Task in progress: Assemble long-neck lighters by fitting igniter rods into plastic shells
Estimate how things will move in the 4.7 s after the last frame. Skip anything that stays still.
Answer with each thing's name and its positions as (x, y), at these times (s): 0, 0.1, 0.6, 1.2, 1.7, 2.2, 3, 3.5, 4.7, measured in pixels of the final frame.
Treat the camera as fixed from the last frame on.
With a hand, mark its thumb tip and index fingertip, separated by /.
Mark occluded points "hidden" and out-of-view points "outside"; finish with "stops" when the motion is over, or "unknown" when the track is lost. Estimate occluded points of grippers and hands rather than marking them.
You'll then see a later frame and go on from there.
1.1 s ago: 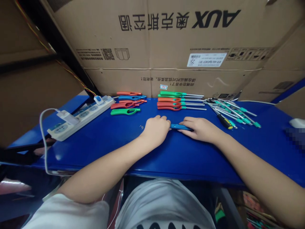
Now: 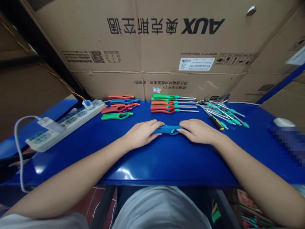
blue long-neck lighter: (170, 130) (170, 130) (167, 131) (167, 131) (161, 124) (162, 126) (166, 132) (168, 134) (178, 131)
black and yellow screwdriver: (215, 122) (215, 122) (215, 122) (215, 122) (215, 122) (215, 122) (215, 122) (215, 122) (215, 116)
left hand: (162, 135)/(165, 126) (162, 135)/(164, 127) (164, 135)/(162, 136) (163, 137)/(164, 131) (157, 128)/(157, 122) (157, 129)/(160, 121) (161, 137)/(165, 129) (166, 142)/(166, 132) (158, 138)/(167, 130)
right hand: (177, 131)/(182, 133) (177, 131)/(179, 132) (175, 131)/(171, 130) (174, 131)/(172, 131) (185, 125)/(182, 118) (181, 128)/(178, 126) (176, 132)/(177, 133) (177, 134)/(181, 138) (212, 121)/(216, 119)

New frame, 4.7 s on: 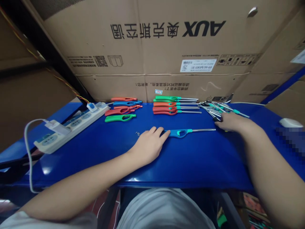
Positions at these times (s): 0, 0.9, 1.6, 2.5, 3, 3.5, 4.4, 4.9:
blue long-neck lighter: (181, 133) (177, 140) (185, 138) (186, 137) (186, 137) (183, 139) (176, 140) (174, 142)
black and yellow screwdriver: (218, 117) (161, 118) (180, 109) (191, 110) (188, 112) (192, 117) (181, 120) (179, 122)
left hand: (161, 140)/(169, 132) (165, 149)/(174, 142) (171, 147)/(176, 138) (168, 132)/(170, 131) (169, 136)/(171, 136) (173, 141)/(174, 142) (171, 148)/(175, 136) (170, 147)/(174, 140)
right hand: (214, 122)/(219, 121) (165, 114)/(168, 115) (187, 101)/(186, 105) (195, 99)/(193, 104) (188, 108)/(183, 93) (178, 126)/(178, 98) (171, 128)/(176, 106) (168, 133)/(171, 109)

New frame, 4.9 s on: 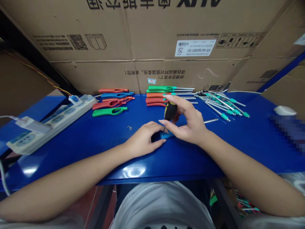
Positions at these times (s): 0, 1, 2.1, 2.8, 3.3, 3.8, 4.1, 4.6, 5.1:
blue long-neck lighter: (169, 135) (169, 135) (174, 133) (174, 134) (174, 134) (175, 133) (174, 134) (174, 133) (177, 133)
black and yellow screwdriver: (170, 113) (168, 113) (170, 111) (172, 115) (171, 115) (169, 112) (175, 117) (174, 116) (171, 113)
right hand: (161, 126)/(164, 98) (162, 125)/(159, 99) (169, 113)/(163, 93) (169, 118)/(162, 101) (167, 121)/(163, 103) (170, 115)/(162, 95) (165, 125)/(165, 104) (170, 118)/(163, 99) (176, 110)/(164, 98)

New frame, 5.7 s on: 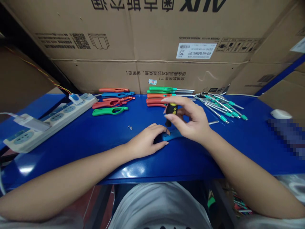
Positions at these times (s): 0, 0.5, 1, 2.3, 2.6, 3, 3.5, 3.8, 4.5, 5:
black and yellow screwdriver: (171, 113) (176, 116) (172, 115) (171, 116) (176, 115) (173, 116) (175, 116) (172, 115) (172, 120) (168, 123)
right hand: (169, 117)/(164, 101) (166, 121)/(165, 107) (176, 113)/(163, 101) (173, 116)/(161, 105) (169, 120)/(164, 108) (171, 117)/(162, 108) (167, 117)/(162, 108) (175, 111)/(161, 104) (163, 127)/(160, 114) (168, 118)/(162, 119)

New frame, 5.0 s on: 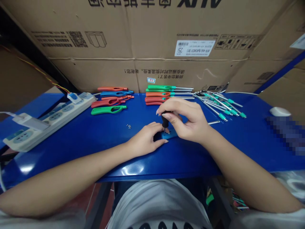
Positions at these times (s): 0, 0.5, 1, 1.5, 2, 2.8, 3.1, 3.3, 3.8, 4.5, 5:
blue long-neck lighter: (172, 134) (175, 133) (171, 135) (170, 136) (169, 137) (171, 132) (169, 119) (165, 94) (166, 90) stops
black and yellow screwdriver: (165, 120) (167, 115) (174, 117) (166, 118) (167, 116) (224, 84) (228, 87) (231, 87) (231, 88) (213, 97) (210, 104)
left hand: (167, 141)/(169, 134) (168, 141)/(170, 135) (168, 141)/(171, 134) (168, 141)/(171, 133) (168, 141)/(171, 134) (148, 138)/(160, 129) (150, 123)/(157, 121) (149, 99)/(156, 96) (153, 92)/(157, 92) (154, 93)/(156, 92) (152, 92)/(154, 92)
right hand: (165, 116)/(159, 117) (170, 113)/(157, 107) (159, 121)/(164, 117) (160, 121)/(157, 114) (166, 116)/(156, 109) (220, 79)/(219, 79) (223, 84)/(225, 84) (223, 85)/(225, 87) (223, 86)/(224, 89) (206, 99)/(205, 100) (206, 107)/(205, 106)

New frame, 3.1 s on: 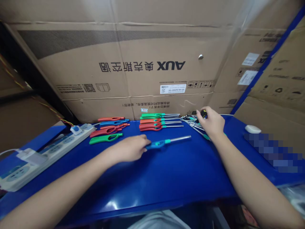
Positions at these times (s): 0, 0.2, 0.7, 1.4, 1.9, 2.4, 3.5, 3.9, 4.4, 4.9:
blue long-neck lighter: (159, 144) (155, 123) (157, 118) (156, 119) (157, 119) (157, 120) (157, 120) (157, 120) (158, 120) (158, 134)
black and yellow screwdriver: (203, 114) (205, 113) (205, 114) (195, 122) (195, 127) hidden hidden hidden hidden hidden
left hand: (144, 149)/(150, 147) (143, 127)/(149, 124) (147, 120)/(150, 120) (147, 121)/(148, 120) (145, 121)/(147, 120) (146, 128)/(146, 127) (145, 130)/(147, 125) stops
right hand: (199, 112)/(200, 112) (199, 112)/(201, 113) (199, 113)/(200, 115) (190, 123)/(189, 124) (192, 129)/(191, 128) (178, 129)/(177, 123) (178, 127)/(178, 122) (178, 127)/(176, 123) (181, 118)/(181, 118) (181, 124)/(182, 124)

